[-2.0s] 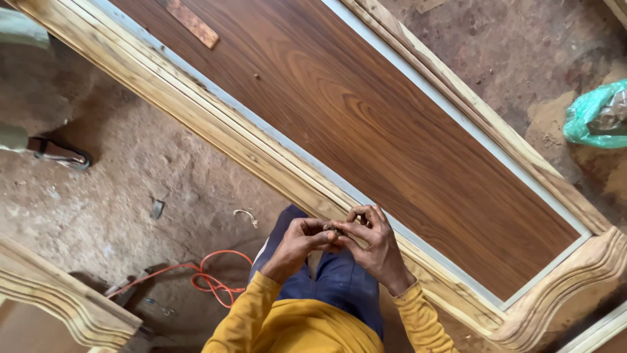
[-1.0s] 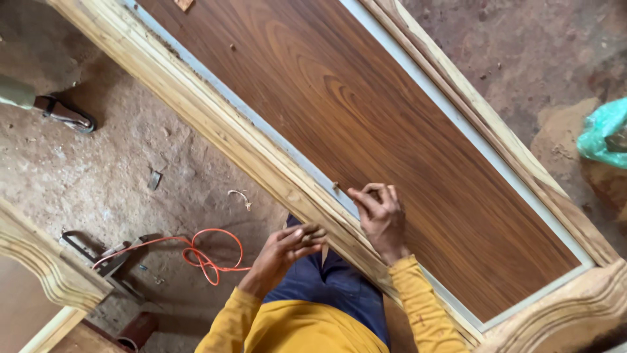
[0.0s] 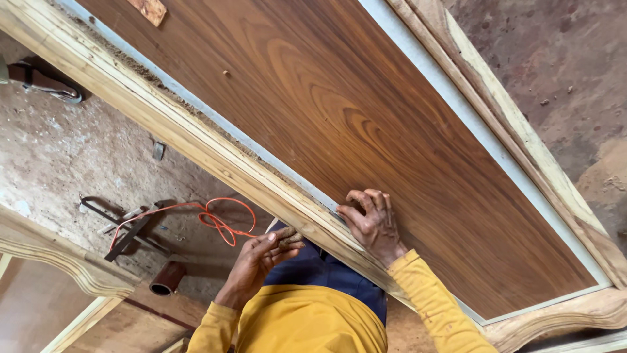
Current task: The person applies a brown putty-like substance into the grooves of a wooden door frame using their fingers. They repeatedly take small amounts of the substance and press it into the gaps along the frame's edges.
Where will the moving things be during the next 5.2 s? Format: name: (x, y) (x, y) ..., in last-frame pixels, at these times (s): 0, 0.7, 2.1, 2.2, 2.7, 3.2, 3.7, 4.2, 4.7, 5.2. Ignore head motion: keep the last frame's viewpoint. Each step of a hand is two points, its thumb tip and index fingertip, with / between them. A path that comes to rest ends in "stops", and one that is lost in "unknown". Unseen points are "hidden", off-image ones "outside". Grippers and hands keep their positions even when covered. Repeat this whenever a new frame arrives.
lump of brown putty: (284, 241) (285, 237) (283, 230) (283, 231) (289, 227) (314, 237) (313, 236) (305, 238) stops
left hand: (273, 231)/(292, 229) (270, 226)/(289, 225) (270, 221)/(290, 220) (270, 219)/(290, 219) (276, 217)/(294, 217) (310, 245)/(317, 224) (303, 237)/(309, 227) stops
right hand: (343, 215)/(339, 207) (355, 217)/(331, 205) (343, 212)/(320, 194) (351, 213)/(327, 197) (385, 245)/(360, 229) (317, 249)/(314, 234) (341, 216)/(340, 206) (359, 215)/(333, 207) (374, 222)/(350, 217) (392, 245)/(365, 230)

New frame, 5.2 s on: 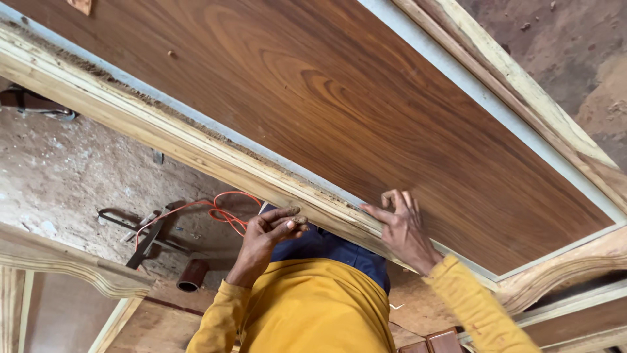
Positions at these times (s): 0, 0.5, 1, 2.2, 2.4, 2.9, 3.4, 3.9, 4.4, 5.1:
lump of brown putty: (300, 221) (297, 220) (292, 223) (306, 221) (318, 236) (343, 260) hidden hidden hidden hidden
left hand: (291, 220)/(297, 211) (290, 221)/(296, 210) (284, 222)/(291, 211) (299, 224)/(305, 216) (310, 238)/(315, 224) (336, 259)/(343, 247) (319, 250)/(330, 242) (309, 248)/(321, 238) stops
right hand: (390, 218)/(360, 206) (372, 196)/(341, 189) (354, 195)/(330, 187) (348, 216)/(330, 198) (330, 247)/(327, 230) (347, 268)/(350, 259) (384, 234)/(368, 223) (394, 227)/(368, 221) (415, 250)/(393, 234) (410, 247)/(384, 230)

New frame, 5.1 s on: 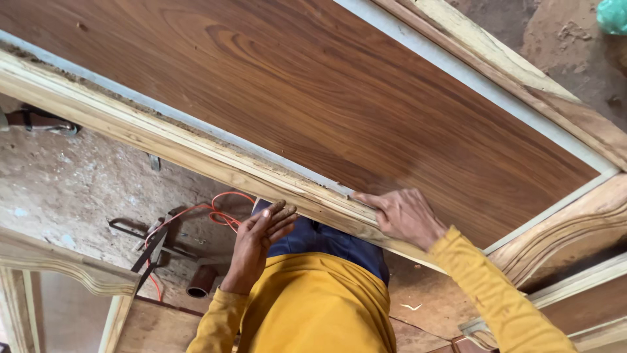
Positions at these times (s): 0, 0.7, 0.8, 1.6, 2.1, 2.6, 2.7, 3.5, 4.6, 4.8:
left hand: (267, 209)/(284, 202) (264, 201)/(281, 194) (260, 203)/(277, 195) (258, 206)/(275, 198) (254, 205)/(273, 197) (254, 200)/(273, 194) (253, 199)/(271, 192) (228, 163)/(253, 162) (207, 132)/(232, 130) (164, 131)/(216, 125)
right hand: (386, 208)/(356, 193) (416, 224)/(385, 204) (413, 225)/(391, 208) (359, 193)/(343, 176) (362, 198)/(339, 183) (347, 201)/(334, 179) (353, 198)/(340, 182) (330, 194)/(345, 176) (362, 190)/(368, 171) (324, 198)/(326, 185)

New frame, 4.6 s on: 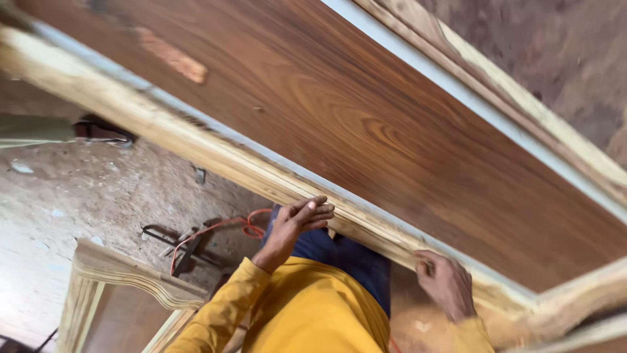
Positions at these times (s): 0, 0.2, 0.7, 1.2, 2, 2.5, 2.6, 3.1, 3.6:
putty knife with reddish wooden handle: (152, 42) (152, 42) (152, 42) (152, 42) (201, 75) outside outside outside outside
left hand: (310, 201)/(322, 197) (290, 205)/(323, 200) (209, 341)/(298, 299) (183, 290)/(201, 273) (124, 143)/(129, 143) (119, 152)/(124, 158) (118, 149)/(120, 157) (120, 122)/(132, 126) (113, 108)/(124, 111)
right hand: (419, 260)/(424, 242) (395, 267)/(394, 254) (393, 288)/(387, 265) (348, 216)/(348, 183) (214, 86)/(213, 77) outside outside outside (251, 17)/outside

